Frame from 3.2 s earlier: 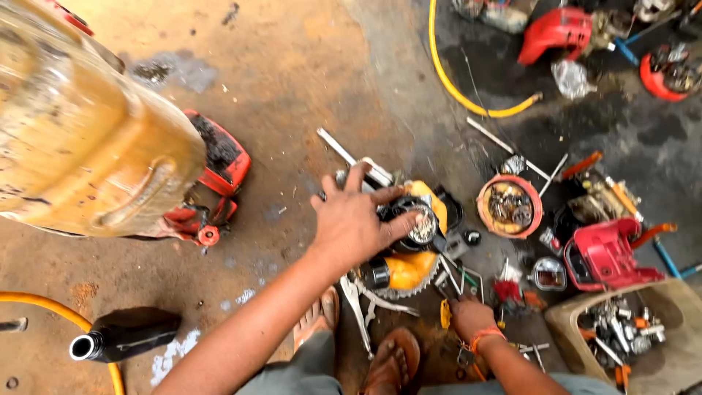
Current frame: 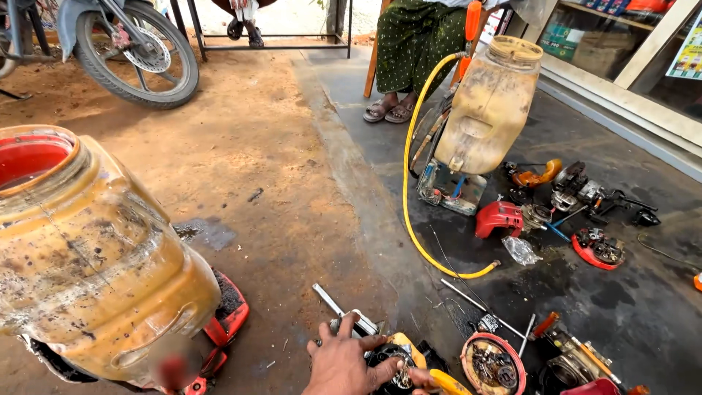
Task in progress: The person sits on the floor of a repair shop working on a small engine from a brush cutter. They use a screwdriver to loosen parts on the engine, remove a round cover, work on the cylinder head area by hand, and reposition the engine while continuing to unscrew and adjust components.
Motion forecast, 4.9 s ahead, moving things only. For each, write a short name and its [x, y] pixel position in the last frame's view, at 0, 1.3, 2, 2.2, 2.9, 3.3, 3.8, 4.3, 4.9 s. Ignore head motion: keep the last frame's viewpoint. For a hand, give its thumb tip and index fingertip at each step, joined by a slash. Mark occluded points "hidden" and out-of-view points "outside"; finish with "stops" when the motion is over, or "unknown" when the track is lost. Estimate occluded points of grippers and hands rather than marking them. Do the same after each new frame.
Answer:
small engine with yellow tank: [386, 362] [381, 380] [386, 385] [382, 385] [389, 382] [391, 383] [389, 385] [396, 374] [390, 373]
yellow T-handle screwdriver: [448, 382] outside outside stops
small dark screw: hidden hidden hidden hidden hidden hidden hidden [514, 298] [619, 162]
right hand: [420, 391]/[420, 366] outside/[411, 393] [497, 381]/[500, 380] [488, 386]/[495, 387] [481, 360]/[478, 351] [474, 365]/[472, 351] [477, 366]/[475, 359] [517, 304]/[510, 296] [610, 170]/[610, 168]

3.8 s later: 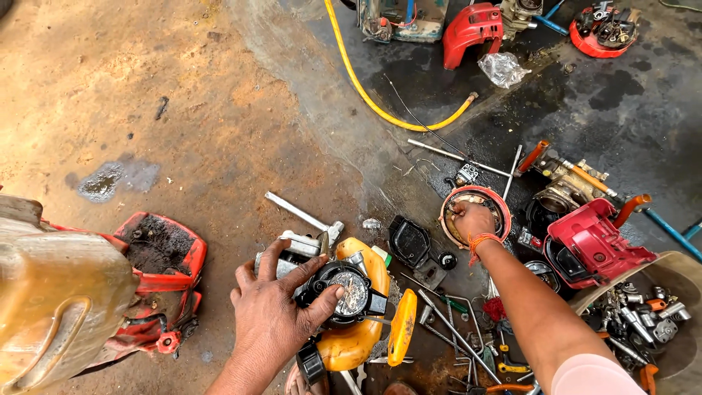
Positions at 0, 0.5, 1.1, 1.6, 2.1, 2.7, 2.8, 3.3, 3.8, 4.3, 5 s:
small engine with yellow tank: [335, 298] [339, 285] [332, 287] [325, 290] [332, 287] [326, 290] [326, 291] [328, 294] [331, 299] [342, 304] [319, 297]
yellow T-handle screwdriver: [401, 327] [401, 327] [401, 327] [401, 327] [401, 327] [418, 301] [415, 311] [389, 335] [418, 358] outside [402, 346]
small dark screw: hidden [476, 146] outside [458, 174] hidden hidden hidden hidden hidden hidden hidden
left hand: [341, 297]/[322, 259] [345, 283]/[327, 248] [344, 283]/[324, 254] [336, 281]/[317, 247] [345, 277]/[326, 246] [353, 284]/[331, 251] [352, 283]/[330, 250] [355, 290]/[334, 253] [354, 351]/[337, 262] [356, 354]/[342, 268] [348, 339]/[314, 262]
right hand: [457, 214]/[455, 208] [479, 153]/[471, 145] outside [456, 173]/[457, 172] [456, 214]/[460, 178] [419, 301]/[400, 250] [423, 309]/[410, 254] [417, 352]/[387, 309] [435, 351]/[394, 326] outside [380, 335]/[398, 324]

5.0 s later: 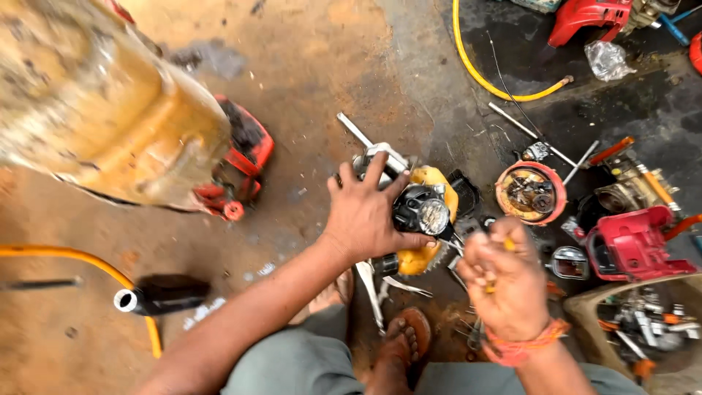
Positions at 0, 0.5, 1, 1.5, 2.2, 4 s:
small engine with yellow tank: [408, 217] [410, 219] [411, 220] [418, 226] [437, 229] [437, 198]
yellow T-handle screwdriver: [496, 269] [475, 264] [478, 265] [482, 283] [520, 296] [640, 319]
left hand: [426, 260]/[410, 186] [429, 248]/[411, 177] [428, 255]/[416, 182] [432, 262]/[420, 191] [455, 269]/[445, 192] [442, 244]/[447, 179]
right hand: [464, 261]/[482, 257] [443, 267]/[448, 233] [492, 271]/[465, 247] [491, 293]/[472, 266] [528, 320]/[507, 308] [627, 316]/[619, 303]

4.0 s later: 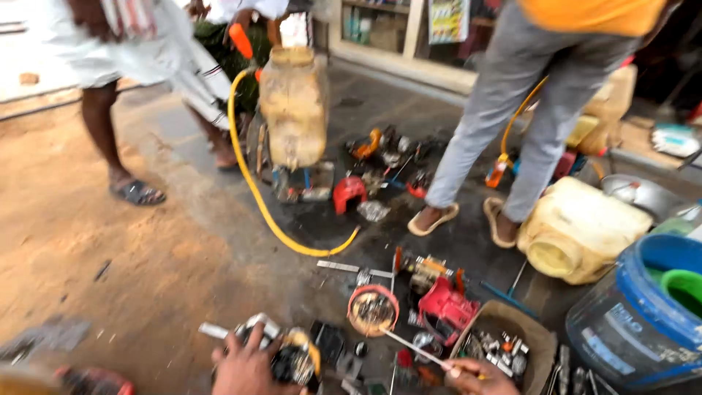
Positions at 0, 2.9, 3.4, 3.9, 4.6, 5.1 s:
small engine with yellow tank: [280, 357] hidden hidden [272, 388] stops
yellow T-handle screwdriver: [463, 372] hidden hidden hidden outside outside

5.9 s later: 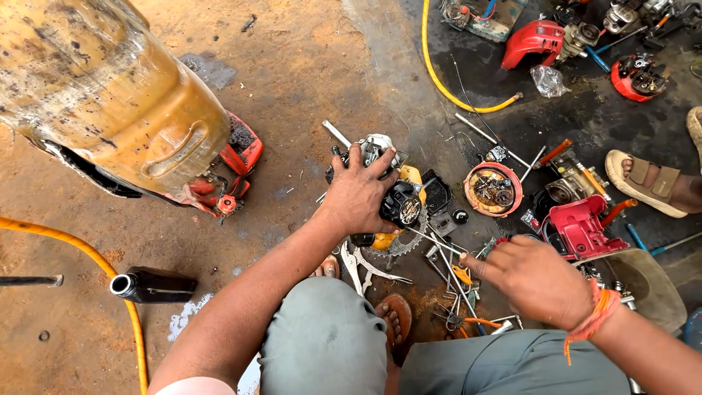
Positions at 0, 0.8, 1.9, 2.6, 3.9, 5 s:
yellow T-handle screwdriver: [474, 259] [485, 266] [516, 238] [491, 251] [522, 225] [495, 272]
left hand: [390, 237]/[392, 174] [393, 230]/[397, 167] [396, 233]/[398, 170] [394, 230]/[393, 168] [400, 225]/[396, 164] [394, 234]/[398, 173]
right hand: [491, 281]/[463, 254] [478, 272]/[475, 250] [500, 244]/[495, 230] [501, 269]/[478, 236] [501, 216]/[492, 208] [471, 291]/[502, 288]

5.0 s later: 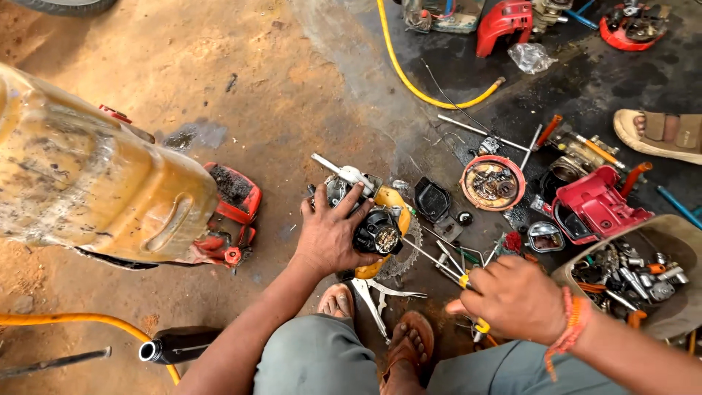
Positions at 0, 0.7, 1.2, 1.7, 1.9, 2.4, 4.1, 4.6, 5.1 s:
small engine with yellow tank: [365, 228] [365, 225] [361, 226] [367, 224] [367, 222] [371, 231] [383, 239] [381, 238] [369, 234]
yellow T-handle screwdriver: [472, 287] [470, 291] [524, 296] [479, 282] stops
left hand: [374, 263]/[367, 203] [367, 268]/[369, 205] [367, 265]/[373, 206] [374, 252]/[363, 188] [372, 250]/[358, 186] [378, 259]/[380, 206] [364, 222]/[359, 199] [353, 214]/[343, 202] [322, 194]/[340, 205]
right hand: [451, 311]/[481, 303] [484, 332]/[475, 318] [519, 313]/[514, 297] [481, 306]/[475, 268] [476, 305]/[475, 276] [464, 290]/[465, 270] unknown

